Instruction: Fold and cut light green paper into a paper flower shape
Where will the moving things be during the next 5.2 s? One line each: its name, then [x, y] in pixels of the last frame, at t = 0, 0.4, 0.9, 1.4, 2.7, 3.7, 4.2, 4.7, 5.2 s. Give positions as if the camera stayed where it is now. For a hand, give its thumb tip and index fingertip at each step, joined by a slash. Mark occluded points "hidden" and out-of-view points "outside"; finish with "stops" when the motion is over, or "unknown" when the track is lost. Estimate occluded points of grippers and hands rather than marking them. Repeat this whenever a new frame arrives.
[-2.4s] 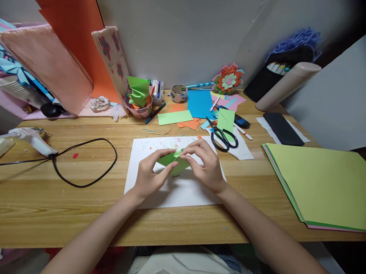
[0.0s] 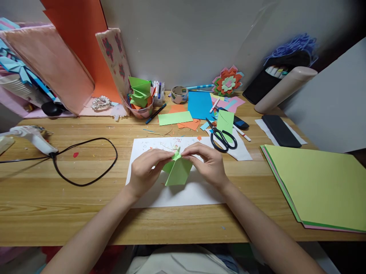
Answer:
left hand: [168, 162]/[177, 157] [165, 165]/[177, 164] [173, 162]/[174, 158] [169, 160]/[169, 160] [173, 166]/[179, 167] [175, 166]/[175, 156] [174, 165]/[176, 160] [174, 163]/[178, 156] [171, 159]/[172, 160]
right hand: [185, 155]/[182, 156] [185, 157]/[180, 159] [186, 156]/[181, 157] [184, 157]/[180, 157] [183, 167]/[179, 162] [183, 166]/[181, 163] [184, 165]/[179, 161] [183, 165]/[180, 162] [184, 161]/[180, 161]

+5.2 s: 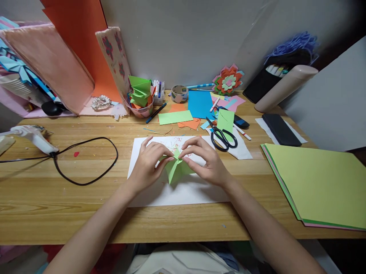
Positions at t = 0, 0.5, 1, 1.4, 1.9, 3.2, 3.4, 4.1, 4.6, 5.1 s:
folded light green origami paper: [178, 167] [181, 171] [179, 171] [177, 168] [175, 159] [176, 156] [175, 159] [175, 165] [175, 170] [175, 161]
left hand: [171, 158]/[173, 159] [178, 164]/[178, 167] [177, 165]/[176, 167] [181, 169]/[179, 165] [174, 163]/[176, 162] [171, 161]/[179, 157] [174, 163]/[180, 156] [176, 166]/[180, 161] [176, 165]/[178, 164] [174, 161]/[175, 149]
right hand: [185, 160]/[180, 160] [190, 165]/[187, 168] [188, 166]/[186, 168] [187, 166]/[186, 168] [180, 172]/[181, 154] [184, 164]/[179, 163] [186, 162]/[182, 162] [184, 164]/[186, 163] [185, 166]/[184, 166] [180, 162]/[179, 151]

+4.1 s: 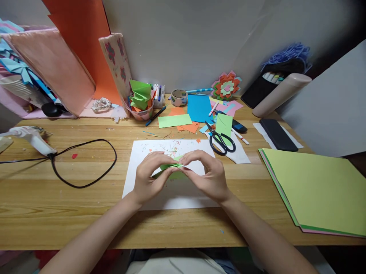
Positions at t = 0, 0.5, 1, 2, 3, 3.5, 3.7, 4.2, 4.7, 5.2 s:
folded light green origami paper: [174, 168] [174, 174] [174, 164] [171, 164] [174, 165] [174, 164] [175, 167] [175, 177] [174, 166] [174, 157]
left hand: [175, 169]/[178, 165] [174, 169]/[176, 167] [173, 165]/[174, 153] [174, 169]/[176, 149] [174, 164]/[178, 159] [172, 166]/[178, 161] [173, 167]/[178, 164] [172, 165]/[170, 169] [179, 168]/[170, 155] [175, 160]/[170, 154]
right hand: [183, 168]/[184, 166] [184, 169]/[182, 170] [178, 166]/[177, 155] [177, 169]/[177, 160] [180, 165]/[177, 161] [182, 167]/[180, 161] [181, 167]/[179, 164] [181, 163]/[179, 164] [183, 154]/[182, 159] [184, 155]/[181, 150]

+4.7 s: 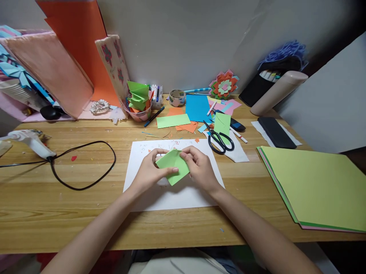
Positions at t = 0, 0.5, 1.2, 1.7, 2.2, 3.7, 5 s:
folded light green origami paper: [173, 166] [173, 157] [175, 159] [173, 158] [187, 160] [168, 157] [165, 154]
left hand: [178, 168]/[169, 156] [173, 160]/[169, 154] [169, 157]/[171, 154] [169, 155]/[161, 147] [164, 150]/[176, 157] [171, 158]/[174, 154] [174, 162]/[173, 156]
right hand: [181, 154]/[180, 159] [182, 155]/[179, 150] [173, 168]/[173, 147] [181, 154]/[180, 147] [190, 148]/[183, 142] [181, 162]/[177, 157] [180, 159]/[179, 159]

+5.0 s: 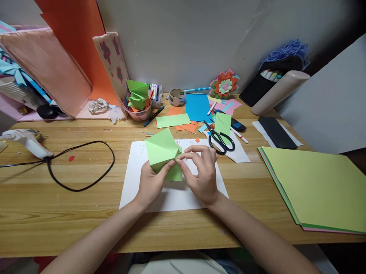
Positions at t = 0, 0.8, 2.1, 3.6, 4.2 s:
folded light green origami paper: [165, 155] [164, 154] [168, 166] [166, 151] [174, 152]
left hand: [175, 163]/[173, 157] [173, 160]/[171, 157] [172, 161]/[160, 149] [165, 155]/[165, 154] [171, 162]/[171, 151]
right hand: [181, 160]/[179, 159] [181, 159]/[180, 159] [177, 167]/[176, 165] [176, 164]/[175, 149] [183, 160]/[178, 159]

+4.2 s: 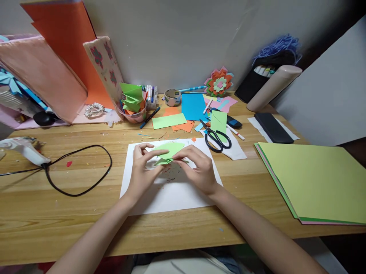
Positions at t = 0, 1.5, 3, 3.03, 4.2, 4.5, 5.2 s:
folded light green origami paper: [169, 153] [171, 174] [165, 161] [167, 165] [171, 178] [171, 176] [168, 174]
left hand: [167, 162]/[167, 152] [173, 166]/[169, 171] [168, 162]/[168, 157] [168, 161]/[169, 159] [168, 165]/[166, 173] [167, 164]/[170, 167] [167, 162]/[169, 165]
right hand: [177, 160]/[173, 160] [173, 158]/[173, 165] [173, 160]/[174, 163] [174, 161]/[173, 165] [174, 170]/[174, 177] [176, 168]/[175, 173] [175, 166]/[175, 167]

